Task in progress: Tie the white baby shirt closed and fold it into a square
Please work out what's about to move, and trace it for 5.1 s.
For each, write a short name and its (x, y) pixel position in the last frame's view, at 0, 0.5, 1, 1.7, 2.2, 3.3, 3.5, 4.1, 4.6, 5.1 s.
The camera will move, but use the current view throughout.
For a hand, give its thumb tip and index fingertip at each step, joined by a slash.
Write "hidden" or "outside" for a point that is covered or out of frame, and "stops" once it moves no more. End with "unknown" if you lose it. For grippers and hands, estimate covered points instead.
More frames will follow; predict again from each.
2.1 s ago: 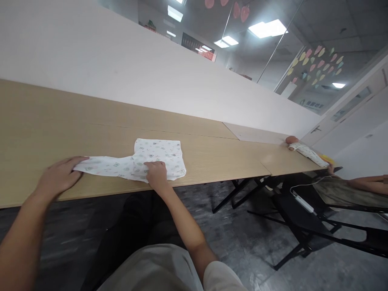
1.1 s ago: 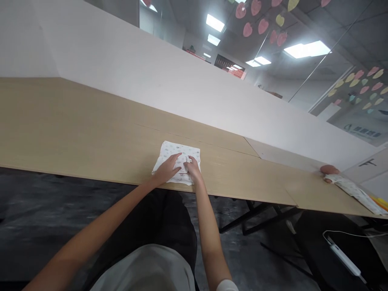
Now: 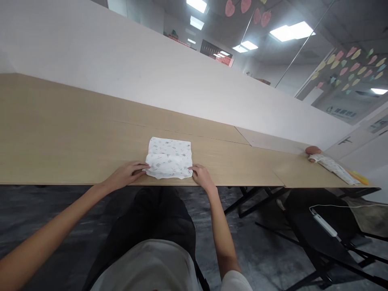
left hand: (147, 172)/(151, 169) (141, 153)/(147, 152) (149, 144)/(150, 147) (151, 147)/(149, 148) stops
right hand: (195, 172)/(187, 169) (196, 162)/(191, 160) (187, 152)/(187, 151) (190, 150)/(188, 148) (190, 153)/(185, 151) stops

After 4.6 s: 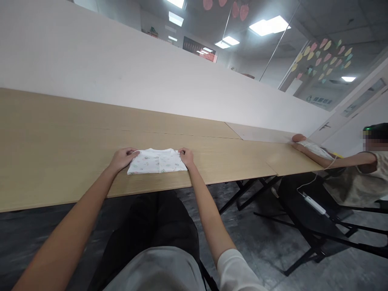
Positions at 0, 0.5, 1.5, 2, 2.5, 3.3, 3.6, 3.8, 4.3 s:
white patterned baby shirt: (158, 161) (158, 161) (161, 133) (162, 164) stops
left hand: (140, 153)/(138, 154) (140, 153)/(138, 154) (128, 106)/(127, 108) (144, 142)/(136, 143) (108, 155)/(100, 155) (157, 149)/(158, 150) (161, 151)/(162, 151) stops
right hand: (182, 153)/(177, 153) (182, 153)/(177, 153) (198, 116)/(200, 107) (184, 137)/(187, 139) unknown

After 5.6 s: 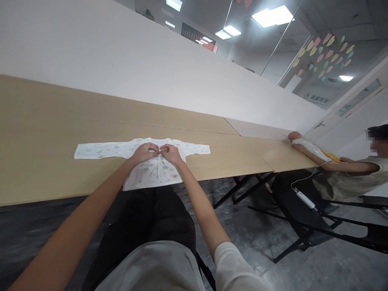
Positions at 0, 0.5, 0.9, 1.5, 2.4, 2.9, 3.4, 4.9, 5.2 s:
left hand: (162, 152)/(159, 154) (160, 151)/(159, 153) (161, 150)/(159, 151) (160, 151)/(160, 152) (161, 154)/(160, 154) (161, 154)/(160, 154) (159, 156)/(160, 156) (160, 158)/(161, 160) (153, 145)/(156, 146)

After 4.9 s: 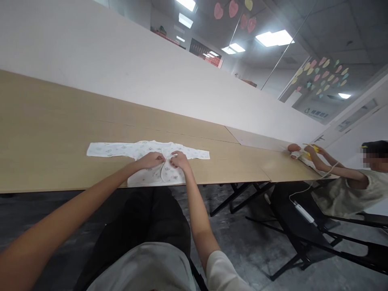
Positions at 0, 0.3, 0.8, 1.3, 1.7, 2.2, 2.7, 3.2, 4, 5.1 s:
left hand: (163, 160)/(163, 162) (157, 148)/(159, 149) (163, 148)/(163, 149) (162, 148)/(163, 147) (163, 147)/(163, 146) (161, 148)/(162, 146) (159, 154)/(160, 154) (163, 158)/(164, 157) (164, 154)/(164, 155) (160, 157)/(162, 158)
right hand: (172, 160)/(170, 154) (161, 147)/(164, 148) (168, 149)/(165, 146) (168, 147)/(165, 145) (167, 149)/(163, 145) (167, 149)/(165, 146) (165, 150)/(161, 149) (162, 155)/(161, 154) (169, 155)/(165, 150) (170, 156)/(166, 154)

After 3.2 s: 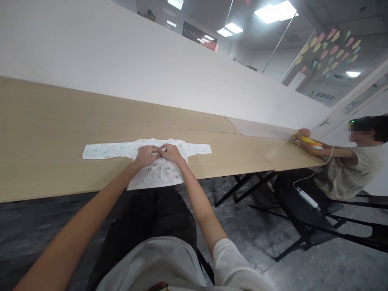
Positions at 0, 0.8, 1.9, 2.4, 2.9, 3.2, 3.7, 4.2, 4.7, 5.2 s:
left hand: (161, 154)/(163, 154) (162, 151)/(162, 151) (158, 153)/(160, 154) (161, 162)/(163, 162) (164, 159)/(164, 160) (164, 160)/(163, 159) (164, 158)/(163, 155) (163, 160)/(162, 155) (162, 161)/(162, 158) (162, 161)/(164, 161)
right hand: (160, 152)/(159, 150) (167, 151)/(163, 147) (169, 152)/(164, 150) (162, 160)/(164, 165) (169, 158)/(167, 161) (168, 159)/(164, 162) (164, 161)/(164, 162) stops

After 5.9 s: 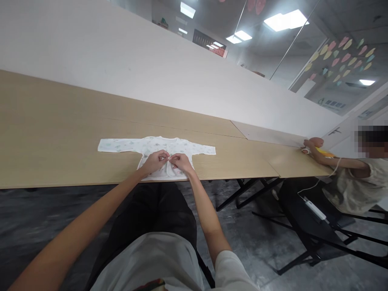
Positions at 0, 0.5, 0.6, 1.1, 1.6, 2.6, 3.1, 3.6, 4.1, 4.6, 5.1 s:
white patterned baby shirt: (167, 158) (166, 158) (166, 159) (167, 159) (165, 159) (163, 154) (164, 117) (162, 158) (163, 153) stops
left hand: (169, 159)/(169, 158) (168, 161)/(170, 160) (167, 162)/(169, 161) (164, 164)/(166, 161) (149, 152)/(150, 147) (143, 135)/(137, 131) (126, 99)/(116, 98) (107, 164)/(117, 159) (96, 161)/(103, 151) (92, 158)/(92, 148) (91, 157)/(91, 148)
right hand: (169, 161)/(169, 161) (171, 159)/(170, 160) (172, 159)/(169, 161) (170, 163)/(166, 163) (175, 159)/(172, 158) (191, 139)/(195, 140) (198, 117)/(202, 120) (201, 165)/(200, 163) (216, 159)/(212, 156) stops

